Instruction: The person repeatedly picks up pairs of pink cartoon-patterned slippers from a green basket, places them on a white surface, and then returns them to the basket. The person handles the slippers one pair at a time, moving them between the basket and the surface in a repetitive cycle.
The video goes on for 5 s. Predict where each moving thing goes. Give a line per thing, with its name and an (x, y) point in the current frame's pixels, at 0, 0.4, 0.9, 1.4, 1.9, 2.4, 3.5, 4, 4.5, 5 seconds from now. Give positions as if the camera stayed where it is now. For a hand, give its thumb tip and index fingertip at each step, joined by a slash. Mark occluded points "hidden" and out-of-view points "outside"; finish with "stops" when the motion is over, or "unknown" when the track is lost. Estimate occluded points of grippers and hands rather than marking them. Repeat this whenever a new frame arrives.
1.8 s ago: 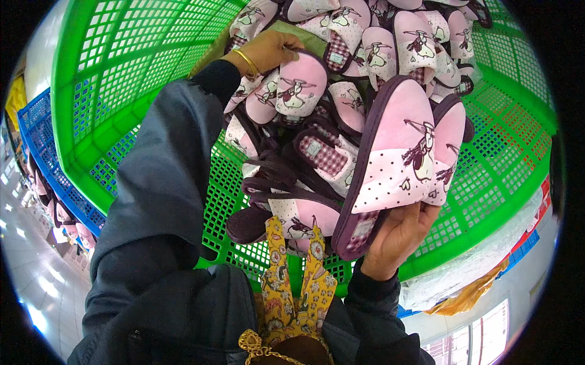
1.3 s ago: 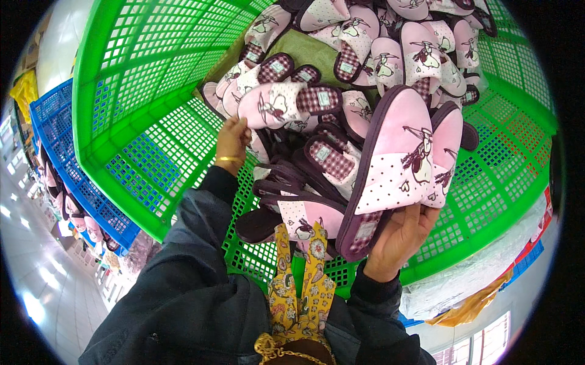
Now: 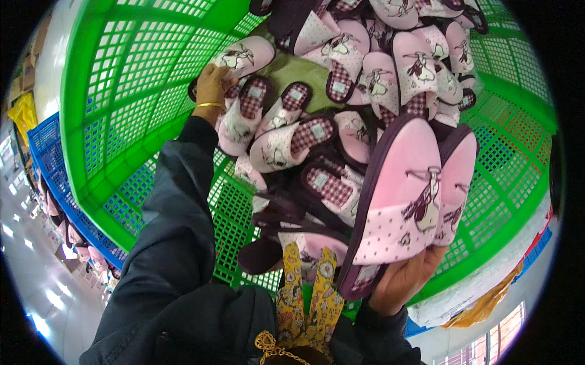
pair of pink cartoon slippers: (409, 203) (412, 193) (416, 201) (417, 200) (413, 254) (462, 343) (455, 336) (483, 305) (489, 288) (487, 292)
pair of pink cartoon slippers: (291, 143) (287, 125) (299, 146) (292, 146) (243, 139) (318, 273) (377, 333) (411, 334) (433, 335) (487, 307)
left hand: (225, 67)/(228, 67) (283, 142)/(291, 132) (278, 173)/(297, 160) (277, 167)/(283, 162) (249, 190)/(247, 174) (323, 332)/(310, 316) (375, 351)/(367, 347) (414, 343)/(407, 340) (432, 340)/(428, 341) (477, 307)/(483, 300)
right hand: (423, 237)/(438, 216) (426, 225)/(441, 207) (430, 225)/(448, 207) (425, 226)/(445, 207) (411, 267)/(420, 256) (456, 339)/(463, 336) (454, 335)/(454, 332) (482, 305)/(479, 306) (483, 291)/(483, 291) (471, 317)/(479, 316)

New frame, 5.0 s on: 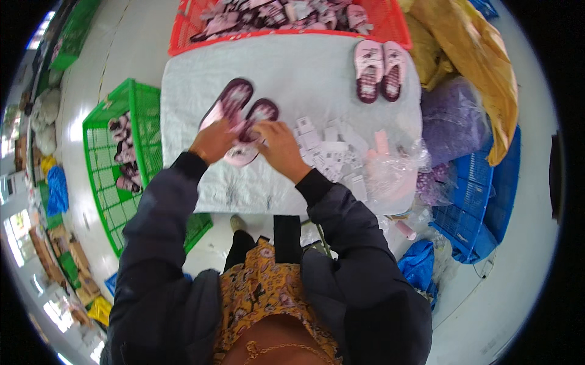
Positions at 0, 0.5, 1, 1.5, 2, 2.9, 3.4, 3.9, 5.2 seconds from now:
pair of pink cartoon slippers: (238, 121) (246, 123) (250, 112) (336, 53) (329, 63) stops
pair of pink cartoon slippers: hidden hidden hidden hidden hidden hidden hidden (166, 189) (143, 196)
left hand: (232, 143)/(239, 128) (218, 180)/(219, 170) (228, 219)/(228, 213) (222, 229)/(220, 224) (214, 235)/(214, 232) (165, 257)/(164, 255) (145, 251)/(143, 250) (151, 246)/(150, 244) (163, 229)/(165, 233)
right hand: (258, 146)/(256, 130) (255, 136)/(257, 115) (251, 112)/(257, 109) (326, 60)/(332, 55) (245, 119)/(245, 122) (146, 194)/(148, 194) (143, 197)/(144, 197) (162, 196)/(161, 189) (144, 196)/(146, 198)

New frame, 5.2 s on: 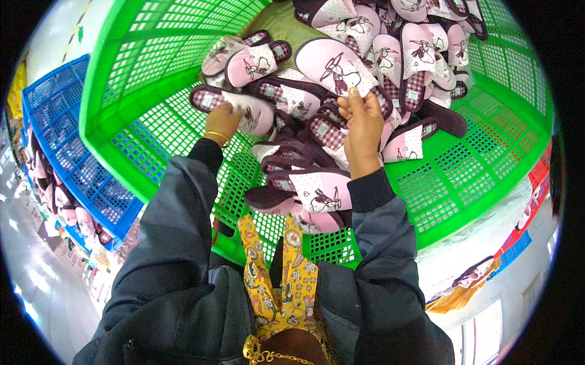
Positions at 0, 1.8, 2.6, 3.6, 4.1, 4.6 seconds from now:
pair of pink cartoon slippers: (343, 75) (429, 153) (429, 153) (428, 151) (441, 147) (482, 295)
pair of pink cartoon slippers: (256, 64) (256, 64) (254, 75) (262, 76) (258, 67) (352, 286)
left hand: (241, 112)/(231, 115) (291, 108)/(281, 108) (244, 104)/(246, 103) (263, 82)/(257, 76) (244, 82)/(242, 76) (300, 288)/(305, 288)
right hand: (354, 91)/(348, 93) (433, 182)/(450, 178) (438, 182)/(451, 173) (422, 180)/(451, 176) (436, 166)/(444, 158) (469, 282)/(477, 284)

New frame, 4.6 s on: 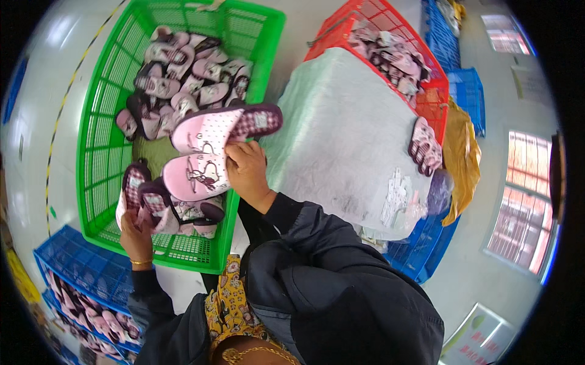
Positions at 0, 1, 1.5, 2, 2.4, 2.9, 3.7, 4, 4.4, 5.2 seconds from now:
pair of pink cartoon slippers: (212, 151) (413, 122) (404, 115) stops
pair of pink cartoon slippers: (146, 203) (280, 212) (351, 150) (389, 103) (387, 104) (387, 97) (381, 88) stops
pair of pink cartoon slippers: hidden hidden hidden hidden hidden hidden (179, 200) (179, 200) (180, 199) (190, 163)
left hand: (142, 219)/(133, 210) (276, 229)/(277, 223) (349, 157)/(352, 154) (383, 118)/(382, 117) (330, 164)/(333, 161) (254, 233)/(255, 230) (111, 348)/(115, 358) (169, 212)/(171, 212) (180, 203)/(183, 203) (194, 166)/(195, 167)
right hand: (229, 157)/(226, 152) (405, 123)/(404, 123) (387, 146)/(387, 143) (377, 181)/(377, 178) (372, 158)/(371, 156) (366, 109)/(373, 110) (209, 189)/(217, 172) (202, 187)/(206, 178) (200, 183)/(202, 177) (202, 162)/(203, 158)

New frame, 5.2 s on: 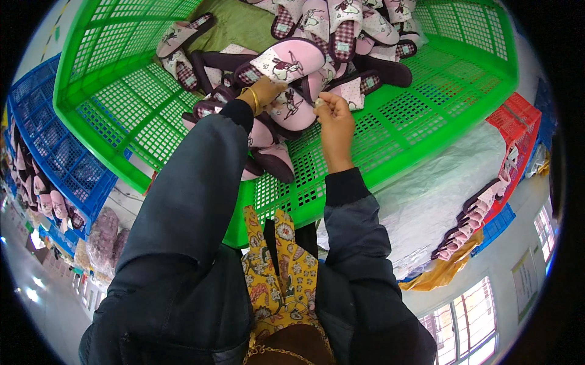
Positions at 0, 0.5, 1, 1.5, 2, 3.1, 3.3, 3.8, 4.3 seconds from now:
pair of pink cartoon slippers: (285, 78) (205, 39) (150, 70) (143, 73) (154, 75) (145, 76) (139, 77) (147, 79) (153, 79)
pair of pink cartoon slippers: hidden (236, 124) (234, 115) (219, 107) (241, 93) (184, 127) stops
left hand: (288, 84)/(285, 85) (201, 54)/(203, 48) (145, 77)/(146, 67) (137, 72)/(138, 65) (135, 71)/(133, 66) (131, 70)/(130, 63) (132, 71)/(134, 63) (138, 70)/(138, 65) (139, 69)/(141, 63)
right hand: (317, 102)/(320, 96) (291, 112)/(291, 104) (232, 131)/(234, 128) (238, 123)/(234, 119) (267, 107)/(265, 102) (241, 165)/(245, 164) (245, 166)/(252, 162) (246, 157)/(253, 156) (253, 152)/(258, 151)

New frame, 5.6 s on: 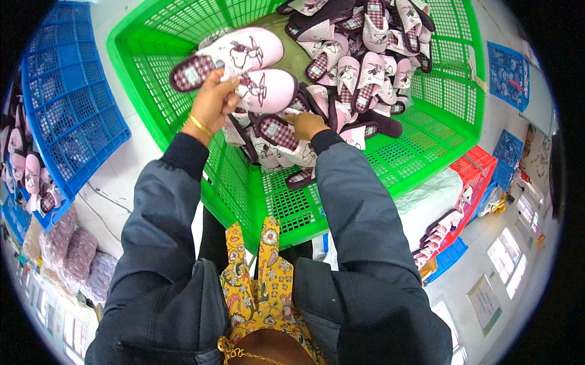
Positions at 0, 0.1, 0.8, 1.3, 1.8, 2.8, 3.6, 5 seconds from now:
pair of pink cartoon slippers: (239, 71) (240, 79) (308, 139) (367, 224) (408, 245) (417, 234) (417, 234) hidden
pair of pink cartoon slippers: (288, 137) (292, 123) (439, 227) (448, 214) (445, 209) (445, 209) (445, 209) hidden
pink cartoon slipper: hidden hidden hidden hidden hidden (362, 203) (282, 138) (308, 129)
left hand: (237, 80)/(235, 72) (234, 92)/(231, 84) (271, 145)/(270, 131) (346, 235)/(349, 224) (400, 252)/(401, 245) (371, 219)/(376, 214) (267, 147)/(263, 129) (234, 121)/(238, 110)
right hand: (300, 129)/(287, 115) (295, 123)/(291, 116) (435, 224)/(435, 222) (446, 213)/(447, 210) (415, 240)/(419, 238) (393, 247)/(395, 242) (337, 136)/(343, 133) (314, 135)/(319, 118)

